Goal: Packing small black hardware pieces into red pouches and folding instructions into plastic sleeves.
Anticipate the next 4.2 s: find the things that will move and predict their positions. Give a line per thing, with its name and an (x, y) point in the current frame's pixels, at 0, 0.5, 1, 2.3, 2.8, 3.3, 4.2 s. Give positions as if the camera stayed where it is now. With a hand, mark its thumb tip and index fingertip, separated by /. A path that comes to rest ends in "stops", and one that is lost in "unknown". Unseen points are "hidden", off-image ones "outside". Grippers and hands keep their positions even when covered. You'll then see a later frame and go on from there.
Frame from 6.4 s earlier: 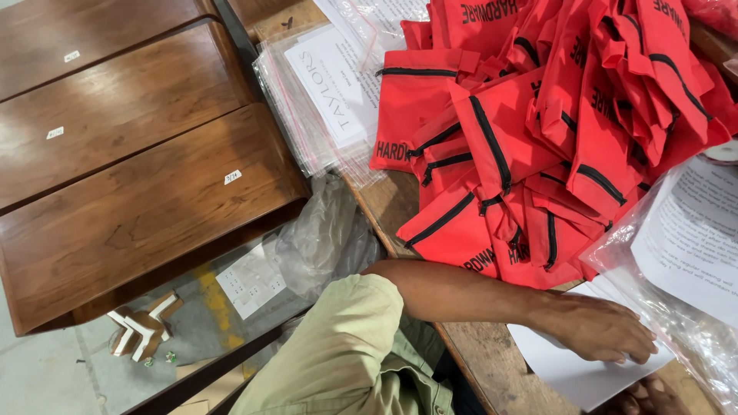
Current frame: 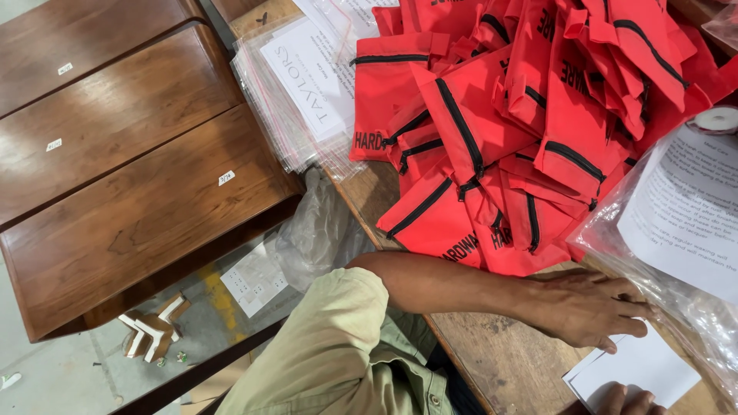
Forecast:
white instruction sheet: (633, 369) (632, 373) (611, 378) stops
left hand: (606, 357)/(641, 335) (606, 362)/(645, 341) (613, 358)/(643, 340) (587, 345)/(631, 351) (588, 342)/(630, 345) (589, 347)/(630, 350) (589, 345)/(629, 343)

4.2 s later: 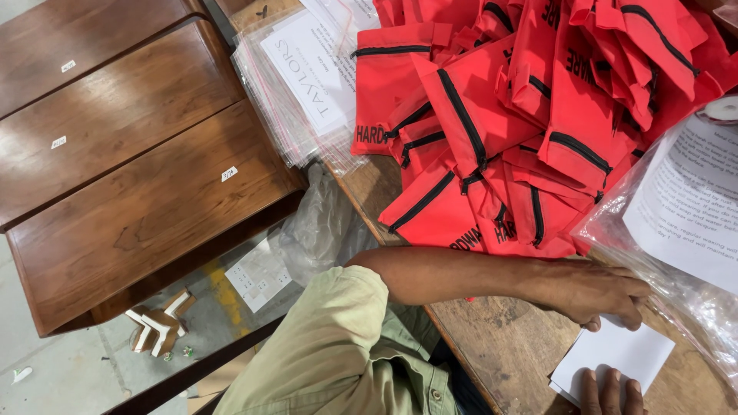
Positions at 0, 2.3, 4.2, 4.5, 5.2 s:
white instruction sheet: (612, 363) (625, 359) (610, 358) (613, 366) (626, 396)
left hand: (592, 333)/(632, 330) (607, 320)/(659, 312) (617, 311)/(644, 309) (611, 313)/(644, 313) (617, 324)/(673, 330)
right hand: (577, 396)/(595, 378) (592, 392)/(618, 381) (602, 393)/(618, 380) unknown

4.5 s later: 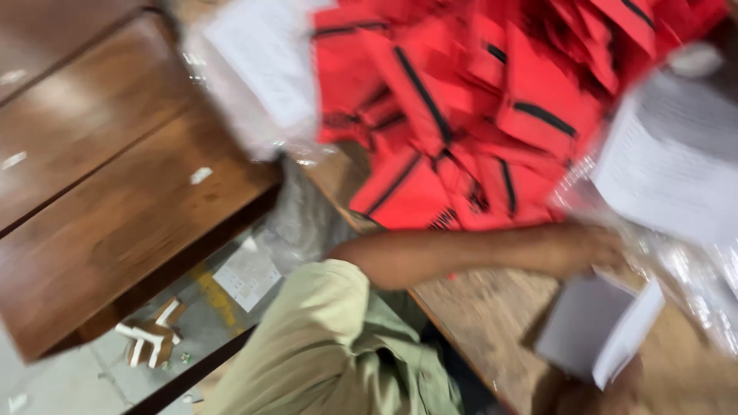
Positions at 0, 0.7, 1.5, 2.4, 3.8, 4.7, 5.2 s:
white instruction sheet: (597, 322) (608, 352) (609, 349) (615, 365) (606, 349) (623, 349) (651, 378)
left hand: (588, 273)/(618, 269) (593, 285)/(645, 283) (592, 281)/(640, 281) (606, 364)/(663, 378) (603, 376)/(658, 391) (611, 349)/(712, 386) (649, 346)/(646, 336)

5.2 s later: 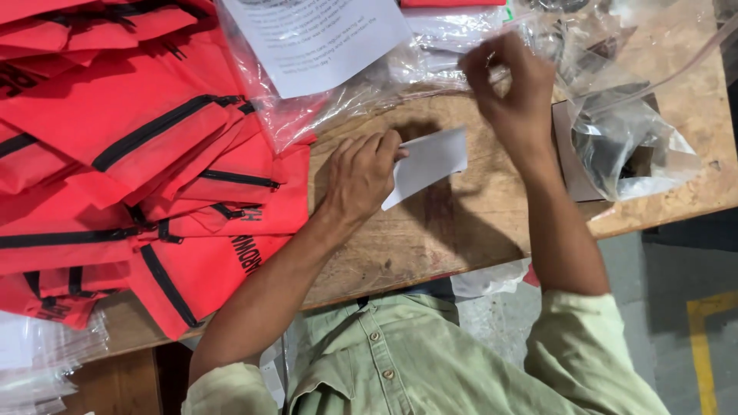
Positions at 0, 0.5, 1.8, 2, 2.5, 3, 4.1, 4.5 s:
white instruction sheet: (424, 165) (444, 197) (454, 207) (461, 194) (461, 184) (474, 184) (450, 191) (425, 221)
red zippered HARDWARE pouch: hidden hidden (406, 109) (403, 108) (397, 115) (405, 126) (389, 147) (390, 165)
left hand: (401, 149)/(393, 146) (413, 174)/(414, 177) (407, 164)/(404, 158) (409, 166)/(406, 158) (409, 173)/(407, 168) (419, 190)/(414, 184) (436, 191)/(441, 171) (440, 192)/(446, 176)
right hand: (461, 71)/(465, 63) (512, 4)/(506, 15) (475, 206)/(512, 156) (478, 195)/(515, 152) (477, 188)/(514, 166) (481, 187)/(517, 169) (445, 202)/(445, 190) (433, 204)/(438, 189)

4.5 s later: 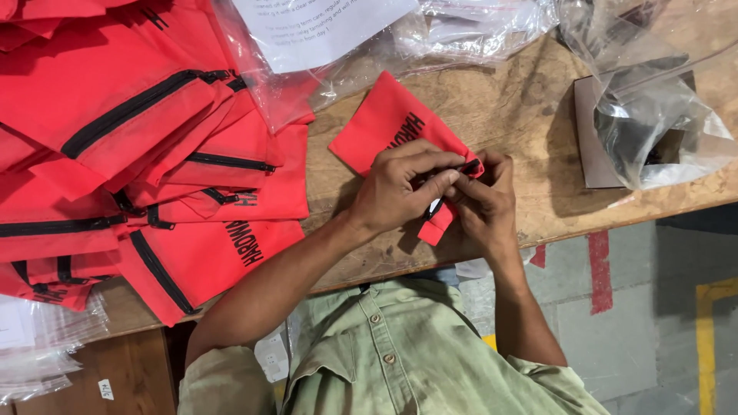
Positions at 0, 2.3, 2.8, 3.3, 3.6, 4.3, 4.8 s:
red zippered HARDWARE pouch: (400, 144) (381, 150) (396, 128) (426, 130) stops
bunch of small black screws: hidden hidden hidden (416, 95) (418, 88) (402, 105) (404, 112)
left hand: (453, 177)/(460, 159) (442, 169)/(441, 154) (386, 90)/(435, 97) (365, 79)/(413, 79) (366, 81)/(412, 84) (361, 84)/(408, 81) (354, 77)/(415, 65)

